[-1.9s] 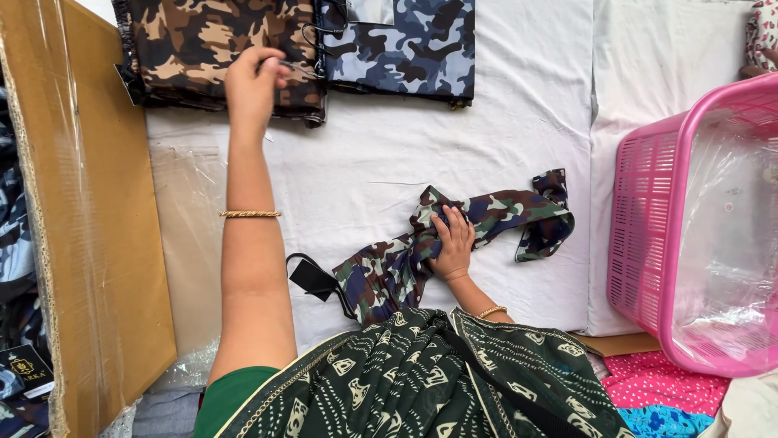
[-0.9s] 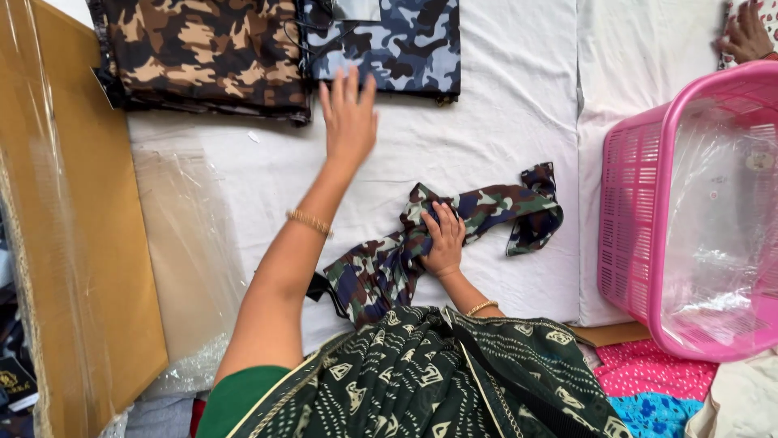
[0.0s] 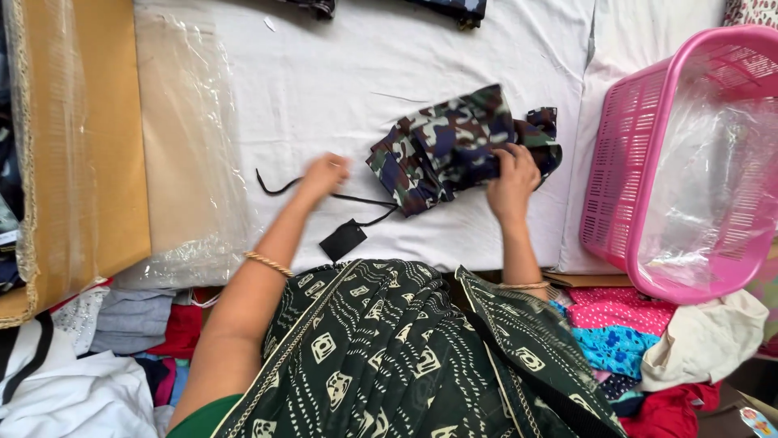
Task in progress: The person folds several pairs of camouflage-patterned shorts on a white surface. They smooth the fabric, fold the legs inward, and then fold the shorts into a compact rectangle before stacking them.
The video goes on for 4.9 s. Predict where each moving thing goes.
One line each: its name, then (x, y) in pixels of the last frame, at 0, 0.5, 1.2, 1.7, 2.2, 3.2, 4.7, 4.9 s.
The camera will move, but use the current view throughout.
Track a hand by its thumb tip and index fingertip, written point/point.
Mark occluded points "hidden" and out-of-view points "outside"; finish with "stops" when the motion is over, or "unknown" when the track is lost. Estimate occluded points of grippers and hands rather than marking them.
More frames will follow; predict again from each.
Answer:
green, navy and brown camouflage pants: (462, 148) (456, 151) (436, 141) (412, 145) (461, 132) (365, 134) (353, 124) (355, 117)
left hand: (348, 161)/(343, 166) (373, 152)/(368, 159) (380, 82)/(379, 76) (359, 95)/(356, 74) (408, 150)/(401, 109) (195, 108)/(180, 93) (139, 94)/(123, 73) (136, 95)/(117, 73)
right hand: (500, 178)/(496, 150) (445, 197)/(450, 189) (389, 239)/(393, 224) (361, 227)/(346, 210) (414, 134)/(412, 120) (523, 243)/(519, 232) (545, 219)/(543, 210) (584, 184)/(588, 180)

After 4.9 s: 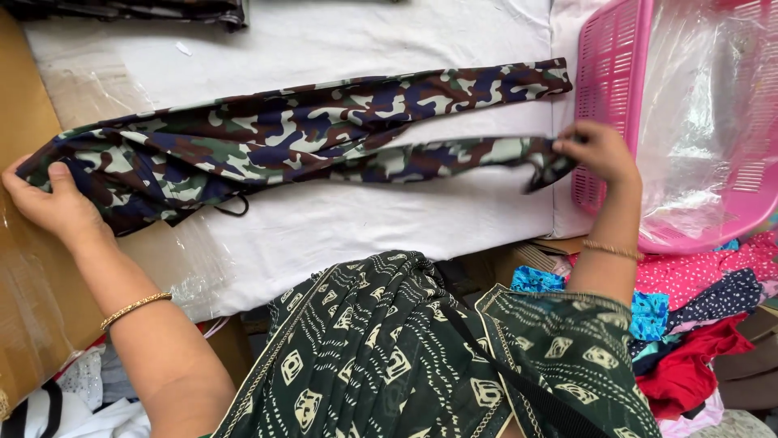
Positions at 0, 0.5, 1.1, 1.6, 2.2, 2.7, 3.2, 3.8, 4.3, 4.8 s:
green, navy and brown camouflage pants: (292, 136) (300, 133) (314, 121) (369, 160) (379, 122) (315, 133) (309, 132) (310, 132) (345, 125) (333, 126)
left hand: (65, 170)/(35, 155) (55, 178)/(26, 166) (48, 169)/(15, 162) (29, 150)/(14, 149) (171, 143)/(112, 98) (220, 114)/(211, 101) (317, 137)/(304, 96) (298, 143)/(287, 102) (337, 147)/(327, 106) (236, 150)/(218, 123)
right hand: (557, 147)/(562, 141) (547, 87)/(544, 78) (645, 105)/(655, 94) (727, 113)/(743, 109) (649, 66)/(662, 62) (440, 95)/(442, 83) (351, 150)/(350, 123) (431, 115)/(444, 107) (476, 114)/(485, 97) (433, 100)/(428, 74)

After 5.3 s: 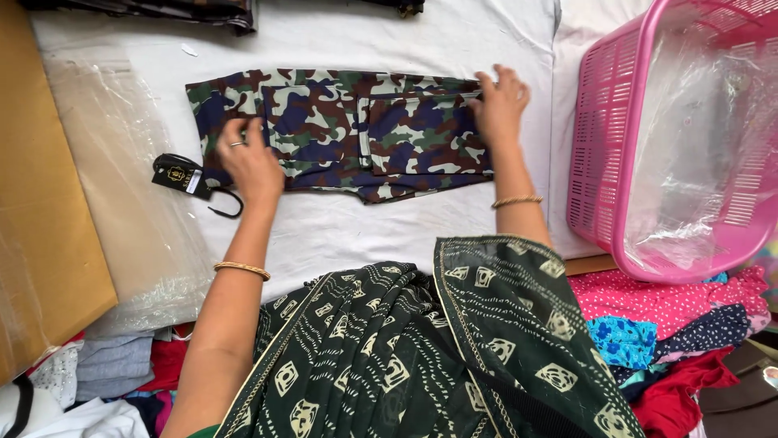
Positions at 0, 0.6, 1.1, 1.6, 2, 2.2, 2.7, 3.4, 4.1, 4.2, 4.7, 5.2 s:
green, navy and brown camouflage pants: (344, 131) (353, 130) (310, 137) (288, 135) (286, 130) (286, 130) (290, 141) (331, 78) outside outside outside outside
left hand: (266, 153)/(260, 122) (370, 171)/(376, 138) (299, 116)/(334, 116) (236, 128)/(216, 99) (246, 120)/(224, 82) (272, 121)/(252, 82) (213, 123)/(197, 92) (269, 80)/(247, 59) outside outside outside outside
right hand: (471, 103)/(477, 75) (504, 127)/(531, 113) (343, 151)/(345, 122) (373, 131)/(367, 125) (342, 133)/(341, 114) (320, 141)/(319, 107) (350, 124)/(367, 84) (391, 81)/(399, 61) outside outside outside outside

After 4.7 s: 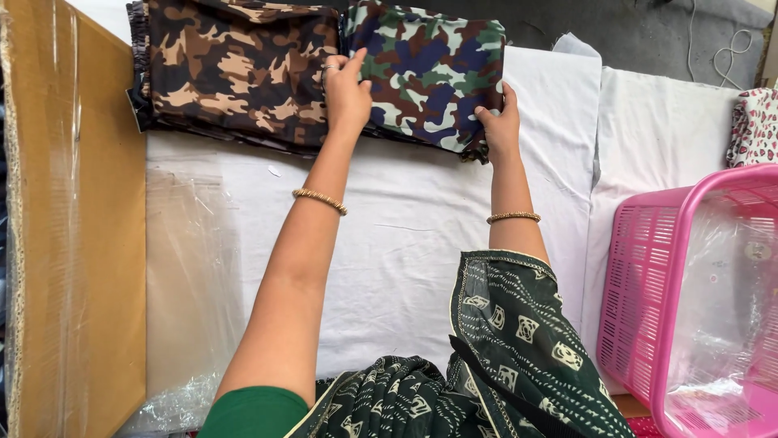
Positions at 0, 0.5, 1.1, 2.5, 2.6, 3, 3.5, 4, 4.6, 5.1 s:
green, navy and brown camouflage pants: (425, 77) (378, 201) stops
green, navy and brown camouflage pants: outside outside outside hidden hidden outside (229, 333) (294, 292) (402, 276) (394, 293)
left hand: (367, 87)/(364, 51) (384, 94)/(376, 66) (308, 235)/(298, 225) outside outside (98, 288)/(78, 277) (327, 343)/(346, 331) (288, 283)/(290, 270) (333, 305)/(330, 284) (361, 289)/(357, 266)
right hand: (479, 109)/(501, 81) (434, 111)/(447, 78) (315, 171)/(313, 156) (380, 305)/(375, 300) (379, 306)/(374, 300) (380, 313)/(378, 296) (513, 310)/(491, 282) (465, 277)/(480, 257) (492, 277)/(508, 267) (410, 261)/(414, 244)

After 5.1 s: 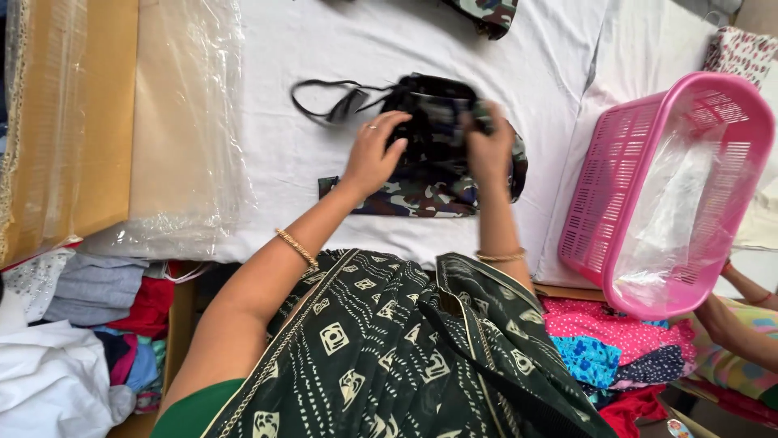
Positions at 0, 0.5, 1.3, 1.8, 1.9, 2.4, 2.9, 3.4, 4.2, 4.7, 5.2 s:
green, navy and brown camouflage pants: (440, 152) (475, 176) (457, 139) (473, 154) (471, 151) (442, 160) (437, 156) (445, 166) (420, 168) (428, 155) (432, 153)
left hand: (404, 143)/(406, 116) (385, 185)/(401, 162) (392, 66)/(402, 61) (419, 121)/(430, 110) (397, 116)/(403, 103) (331, 138)/(335, 125) (345, 195)/(357, 171) (363, 148)/(358, 126) (332, 109)/(337, 101) (336, 91)/(338, 82) (388, 126)/(411, 109)
right hand: (463, 121)/(471, 105) (635, 155)/(654, 145) (565, 107)/(583, 109) (587, 138)/(615, 134) (606, 125)/(622, 128) (565, 138)/(584, 136) (544, 179)/(560, 175) (555, 154)/(564, 146) (505, 132)/(513, 127) (538, 130)/(546, 127) (412, 141)/(412, 127)

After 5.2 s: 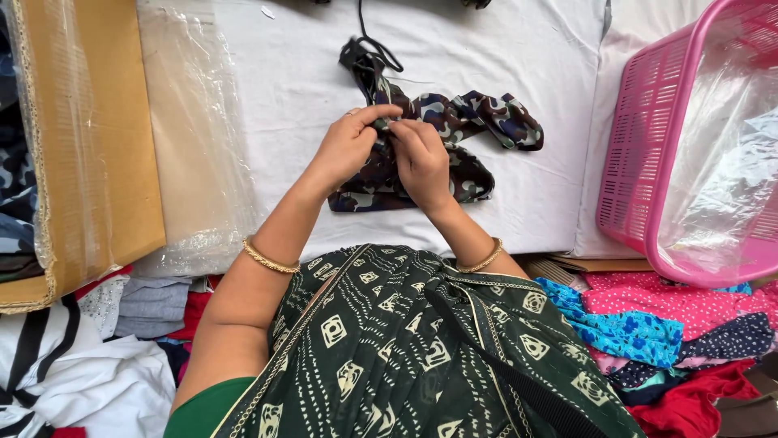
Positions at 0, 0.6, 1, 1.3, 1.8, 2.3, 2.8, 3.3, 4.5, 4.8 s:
green, navy and brown camouflage pants: (419, 146) (356, 88) (340, 67) (320, 66) (329, 97) (318, 100) (332, 105) (338, 108) (350, 111) (376, 115)
left hand: (371, 126)/(393, 104) (196, 26)/(202, 28) (114, 46)/(110, 37) (133, 68)/(127, 50) (149, 132)/(154, 118) (158, 147)/(141, 132) (154, 151)/(140, 136) (143, 155)/(139, 135) (261, 123)/(261, 111) (274, 152)/(281, 135)
right hand: (397, 137)/(393, 124) (480, 157)/(477, 145) (626, 62)/(646, 39) (486, 129)/(503, 96) (598, 122)/(598, 119) (550, 150)/(549, 139) (594, 135)/(590, 132) (565, 149)/(572, 143) (541, 88)/(526, 85) (627, 122)/(624, 108)

